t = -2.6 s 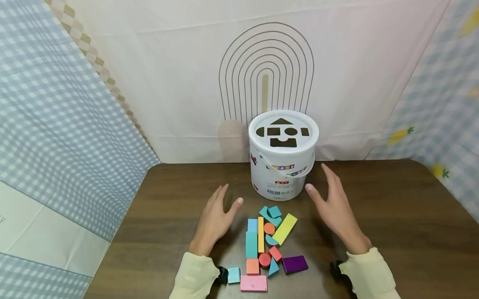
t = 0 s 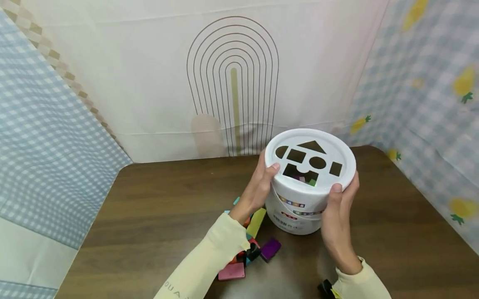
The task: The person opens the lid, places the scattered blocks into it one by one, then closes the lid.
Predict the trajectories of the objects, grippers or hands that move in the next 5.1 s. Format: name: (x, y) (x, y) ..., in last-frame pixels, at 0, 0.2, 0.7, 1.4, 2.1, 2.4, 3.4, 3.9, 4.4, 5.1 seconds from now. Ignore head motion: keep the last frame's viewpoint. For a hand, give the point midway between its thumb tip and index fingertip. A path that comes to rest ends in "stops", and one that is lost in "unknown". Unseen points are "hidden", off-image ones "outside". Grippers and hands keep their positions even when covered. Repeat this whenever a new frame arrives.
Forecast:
white plastic bucket: (304, 189) (305, 192) (308, 197) (310, 195) (308, 193) (306, 190) stops
white shape-sorter lid: (310, 160) (311, 163) (313, 163) (314, 163) (314, 138) (253, 119) (236, 176) stops
teal rectangular block: (228, 237) (228, 237) (228, 237) (228, 237) (228, 237) (228, 237) (228, 237) (228, 237) (222, 239) (219, 209)
left hand: (276, 153) (277, 156) (301, 174) (311, 196) (293, 167) (241, 140) (210, 166) (236, 204) (227, 234) (226, 204)
right hand: (348, 174) (347, 177) (381, 158) (356, 144) (342, 149) (343, 149) (342, 151) (342, 158) stops

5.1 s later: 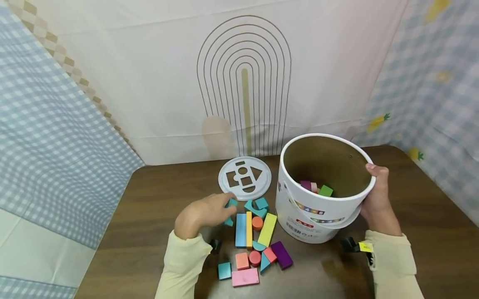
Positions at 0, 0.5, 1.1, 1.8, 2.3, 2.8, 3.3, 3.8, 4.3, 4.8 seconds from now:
teal rectangular block: (231, 212) (248, 171) (314, 159) hidden hidden hidden hidden hidden hidden hidden
left hand: (237, 207) (254, 153) (324, 161) (303, 184) (332, 160) (311, 156) (273, 198) (254, 229) (254, 229) (255, 223)

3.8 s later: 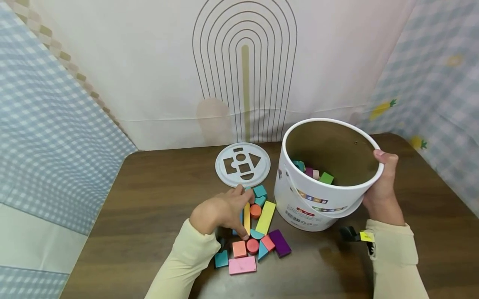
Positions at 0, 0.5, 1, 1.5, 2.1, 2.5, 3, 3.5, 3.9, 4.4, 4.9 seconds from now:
golden yellow rectangular block: (247, 218) (247, 221) (248, 218) (247, 206) (273, 178) (335, 168) (330, 178) hidden hidden hidden hidden
left hand: (252, 220) (252, 220) (253, 214) (256, 203) (277, 177) (336, 163) (329, 177) (312, 188) (311, 186) (344, 154) (304, 153)

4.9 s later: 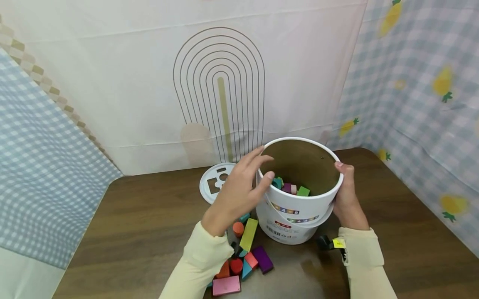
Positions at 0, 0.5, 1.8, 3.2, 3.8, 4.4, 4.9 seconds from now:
light blue rectangular block: (222, 244) (222, 244) (214, 235) (251, 167) (295, 149) hidden hidden
left hand: (275, 167) (231, 201) (228, 228) (269, 165) (300, 150) (296, 188) (301, 187)

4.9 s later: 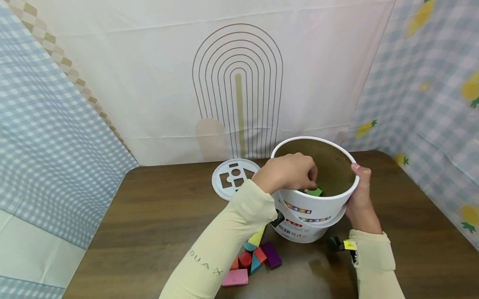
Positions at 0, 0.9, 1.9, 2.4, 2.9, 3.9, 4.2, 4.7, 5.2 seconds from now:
teal cube block: (256, 202) (256, 202) (256, 202) (256, 202) (256, 202) (260, 203) (259, 204) (250, 181) (281, 168)
left hand: (315, 188) (270, 159) (251, 185) (241, 189) (239, 190) (261, 206) (261, 208) (254, 183) (287, 168)

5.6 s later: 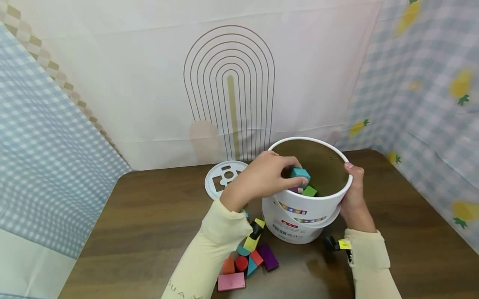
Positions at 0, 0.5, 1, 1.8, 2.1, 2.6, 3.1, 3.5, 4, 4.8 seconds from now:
teal arch block: (243, 209) (243, 209) (243, 209) (243, 209) (243, 209) (243, 209) (244, 205) (245, 204) (248, 194) (268, 165)
left hand: (304, 178) (299, 192) (294, 192) (299, 173) (265, 169) (255, 203) (254, 207) (248, 207) (247, 187) (262, 157)

